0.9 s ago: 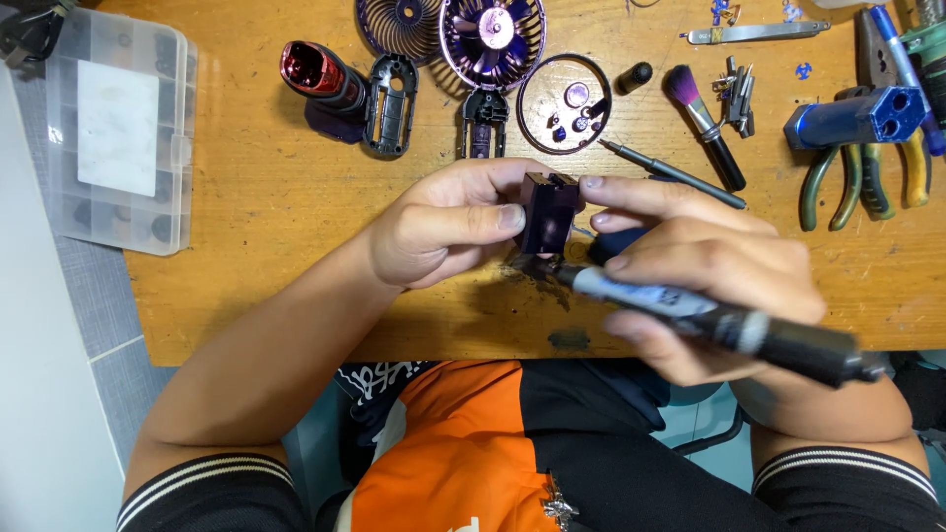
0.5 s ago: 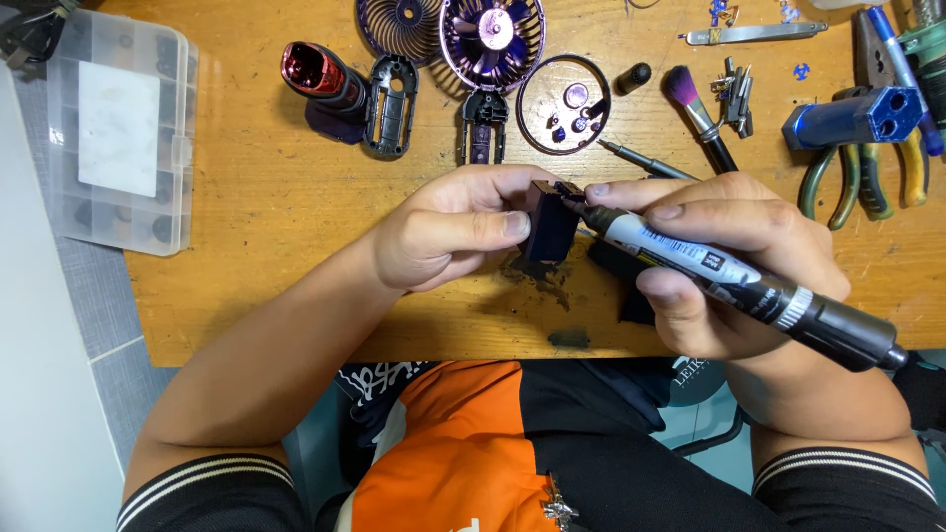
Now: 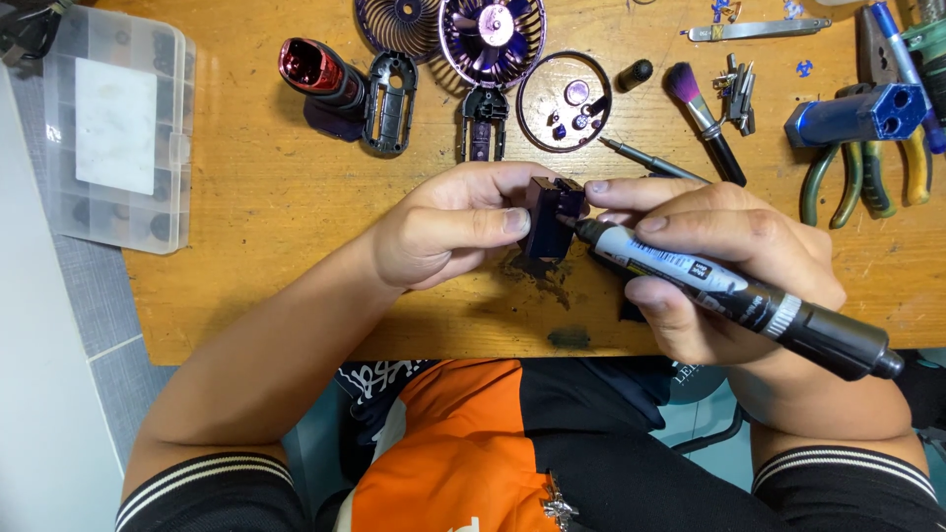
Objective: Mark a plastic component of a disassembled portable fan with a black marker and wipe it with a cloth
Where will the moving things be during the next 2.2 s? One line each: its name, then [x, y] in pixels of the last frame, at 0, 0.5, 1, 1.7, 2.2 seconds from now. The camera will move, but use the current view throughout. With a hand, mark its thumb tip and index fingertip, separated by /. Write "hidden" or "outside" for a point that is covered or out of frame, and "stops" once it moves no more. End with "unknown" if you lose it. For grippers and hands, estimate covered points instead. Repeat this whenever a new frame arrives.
black marker with pale label: [729, 294] [718, 315] [751, 285] [734, 285] [719, 318]
right hand: [637, 283]/[651, 234] [620, 304]/[627, 260] [667, 274]/[673, 226] [646, 274]/[658, 227] [619, 302]/[628, 261]

